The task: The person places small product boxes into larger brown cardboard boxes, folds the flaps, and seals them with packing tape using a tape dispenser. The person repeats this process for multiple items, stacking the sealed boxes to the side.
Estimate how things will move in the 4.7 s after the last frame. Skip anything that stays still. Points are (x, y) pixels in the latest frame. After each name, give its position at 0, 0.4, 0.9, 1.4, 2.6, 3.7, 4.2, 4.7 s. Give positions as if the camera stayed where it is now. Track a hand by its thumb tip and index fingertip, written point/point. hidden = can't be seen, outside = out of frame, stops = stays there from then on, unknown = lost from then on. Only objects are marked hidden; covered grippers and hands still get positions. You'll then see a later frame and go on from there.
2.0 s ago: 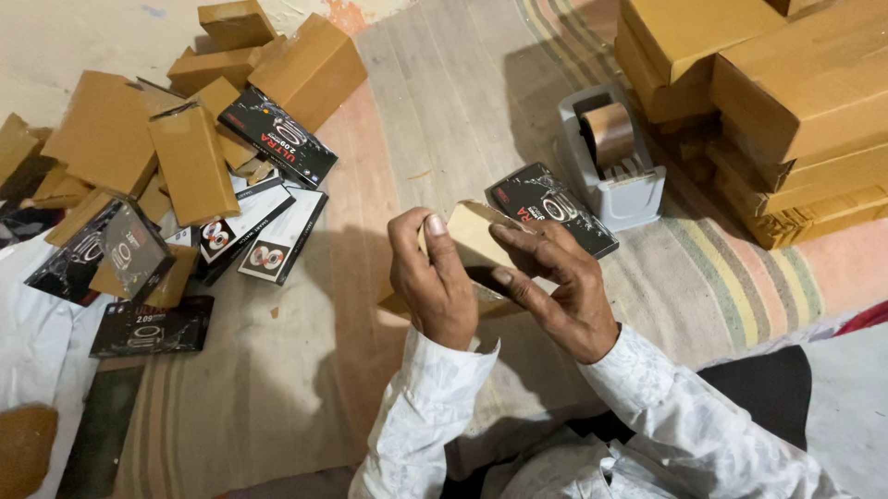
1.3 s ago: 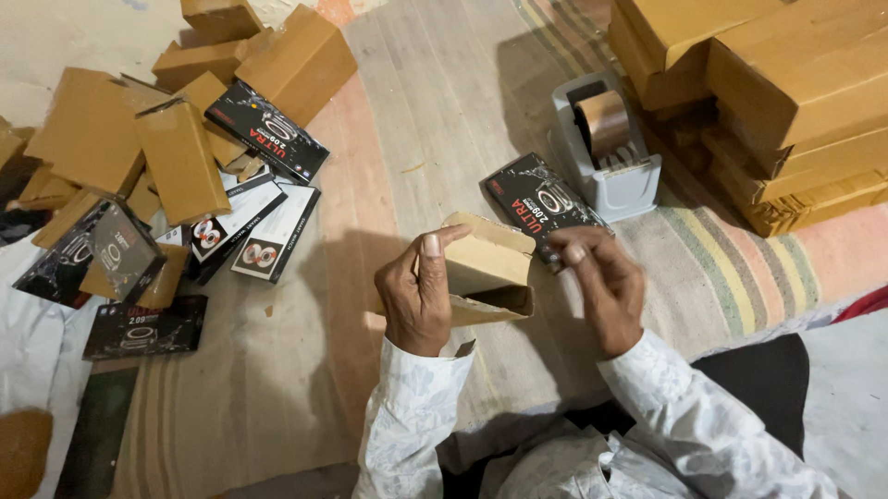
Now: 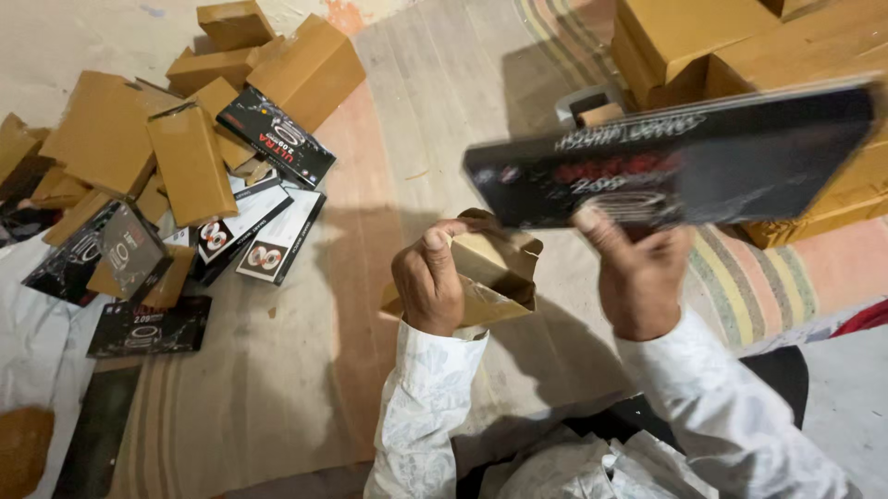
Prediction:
flat brown cardboard box: (479, 284) (472, 284) (466, 251) (459, 241) (511, 220) (504, 231) (503, 218) (484, 231)
black ULTRA smartwatch box: (666, 164) (563, 187) (508, 169) (474, 207) (505, 184) hidden hidden hidden
left hand: (430, 237)/(462, 234) (449, 202)/(472, 212) (450, 157)/(456, 180) (449, 164)/(447, 181) (467, 169)/(465, 152) (479, 203)/(477, 183) (559, 209)/(465, 175) (563, 242)/(548, 180)
right hand: (583, 219)/(601, 198) (540, 252)/(539, 225) (506, 202)/(590, 117) (493, 235)/(499, 212) (536, 155)/(527, 129) (540, 186)/(510, 182) (636, 197)/(537, 178) (666, 169)/(670, 161)

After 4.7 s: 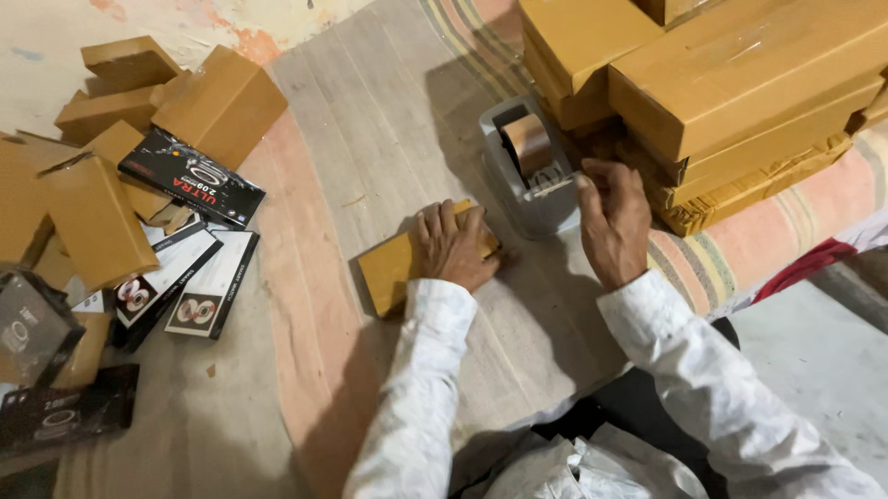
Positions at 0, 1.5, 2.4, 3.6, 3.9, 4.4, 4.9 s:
flat brown cardboard box: (423, 258) (415, 266) (418, 262) (375, 309) (374, 306) (373, 309) (398, 297)
strip of clear tape: hidden (543, 200) (550, 216) (434, 301) (438, 303) (429, 305) (441, 281)
left hand: (502, 258)/(479, 200) (536, 232)/(463, 216) (531, 230)/(463, 210) (455, 334)/(380, 287) (455, 336)/(387, 286) (448, 322)/(384, 282) (422, 340)/(375, 257)
right hand: (583, 183)/(586, 174) (558, 199)/(558, 214) (553, 218)/(551, 224) (436, 306)/(456, 297) (437, 307)/(465, 296) (506, 292)/(506, 282) (447, 338)/(460, 300)

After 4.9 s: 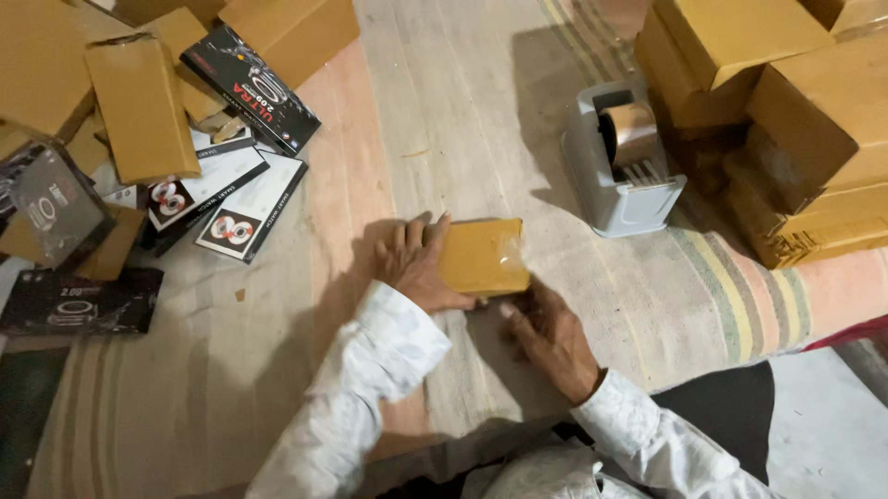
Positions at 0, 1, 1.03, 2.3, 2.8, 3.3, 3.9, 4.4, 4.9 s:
flat brown cardboard box: (461, 258) (490, 282) (493, 283) (490, 259) (523, 240) (472, 267) (473, 262) (477, 253) (480, 223)
strip of clear tape: (511, 251) (483, 222) (486, 217) (487, 235) hidden hidden hidden hidden hidden
left hand: (475, 308)/(444, 211) (478, 233)/(439, 211) (480, 232)/(442, 210) (449, 238)/(439, 216) (583, 242)/(518, 210) (401, 209)/(398, 219) (447, 237)/(434, 236) (469, 260)/(448, 227) (470, 214)/(457, 201)
right hand: (510, 312)/(524, 276) (492, 240)/(509, 209) (495, 238)/(512, 206) (542, 206)/(531, 199) (557, 206)/(519, 209) (537, 209)/(534, 207) (489, 230)/(507, 217) (481, 261)/(502, 220) (478, 212)/(512, 192)

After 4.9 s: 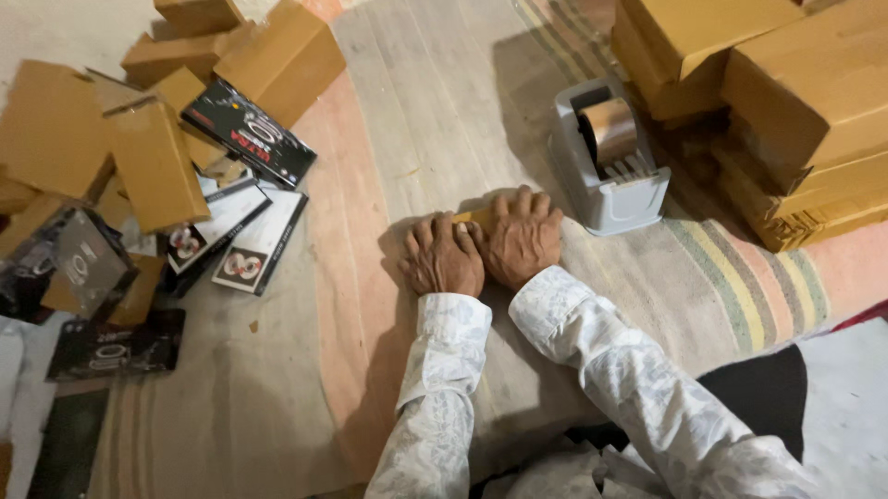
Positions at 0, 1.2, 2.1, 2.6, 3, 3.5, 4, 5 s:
flat brown cardboard box: (475, 236) (481, 261) (480, 266) (481, 265) (476, 265) (475, 272) (490, 258) (484, 255)
left hand: (463, 227)/(450, 216) (464, 241)/(450, 247) (461, 242)/(448, 248) (455, 242)/(449, 244) (471, 247)/(445, 230) (503, 325)/(457, 267) (452, 254)/(422, 231) (462, 230)/(449, 233)
right hand: (471, 225)/(503, 201) (475, 241)/(502, 223) (481, 241)/(482, 222) (491, 238)/(496, 221) (478, 248)/(495, 221) (498, 315)/(489, 247) (514, 232)/(530, 204) (496, 221)/(505, 208)

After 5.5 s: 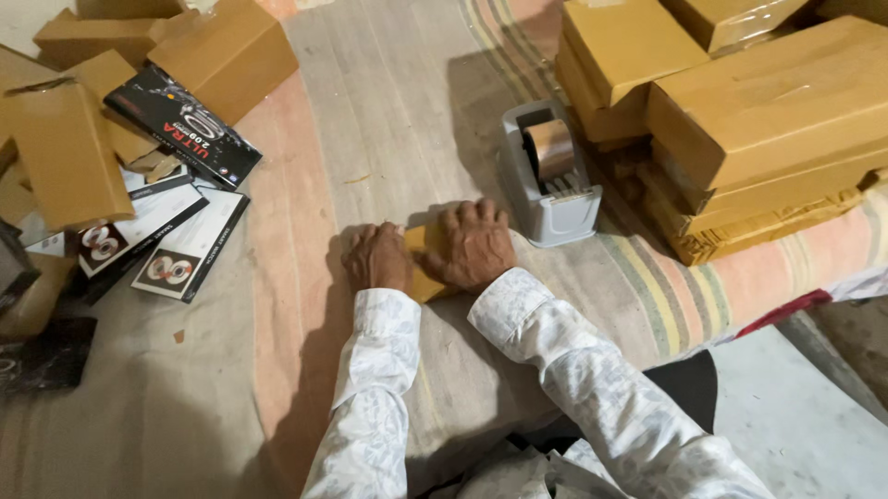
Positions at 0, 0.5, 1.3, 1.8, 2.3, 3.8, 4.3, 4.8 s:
flat brown cardboard box: (426, 259) (428, 267) outside hidden hidden hidden hidden hidden
flat brown cardboard box: (67, 152) (67, 152) (67, 152) (67, 152) (67, 152) (67, 152) (190, 167) (335, 280)
black ULTRA smartwatch box: (182, 125) (182, 125) (182, 125) (182, 125) (182, 125) (362, 246) (358, 246) (467, 220)
left hand: (397, 233)/(395, 232) (380, 284)/(368, 261) (396, 292)/(397, 283) (391, 291)/(389, 280) (388, 293)/(386, 284) (197, 186)/(137, 180) (245, 237)/(166, 195) (328, 338)/(306, 267)
right hand: (429, 254)/(449, 212) (462, 317)/(444, 235) (827, 101)/outside unknown

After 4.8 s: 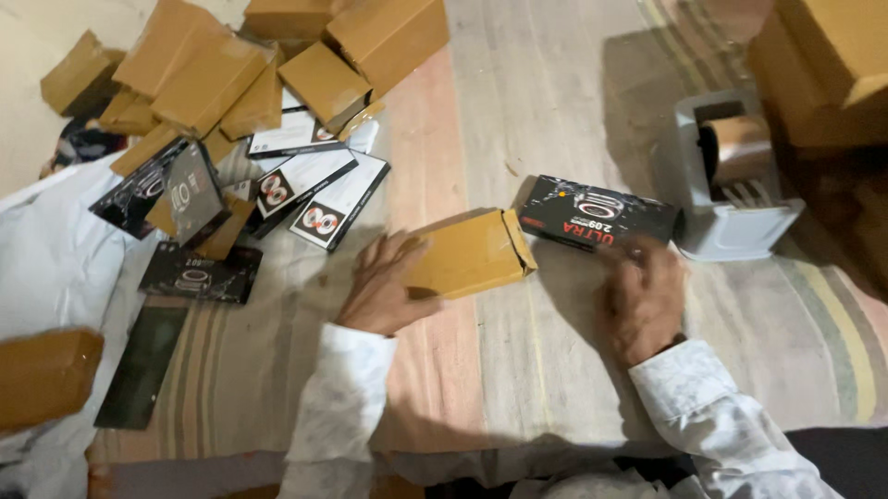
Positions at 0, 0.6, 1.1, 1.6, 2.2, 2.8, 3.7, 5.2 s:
flat brown cardboard box: (458, 258) (535, 285) (558, 310) (558, 329) (572, 332) (577, 342) (535, 363) (605, 327)
black ULTRA smartwatch box: (599, 216) (599, 216) (599, 216) (599, 216) (599, 216) (599, 216) (597, 230) (587, 298)
left hand: (437, 312)/(427, 240) (572, 320)/(520, 230) (563, 280)/(556, 229) (568, 289)/(593, 257) (566, 248)/(571, 240) (581, 267)/(588, 265) (519, 301)/(542, 294) (513, 242)/(541, 229)
right hand: (609, 284)/(606, 251) (593, 265)/(595, 244) (622, 261)/(594, 272) (598, 271)/(584, 292) (589, 373)/(587, 345) (585, 385)/(586, 359) (617, 263)/(650, 238) (605, 346)/(630, 295)

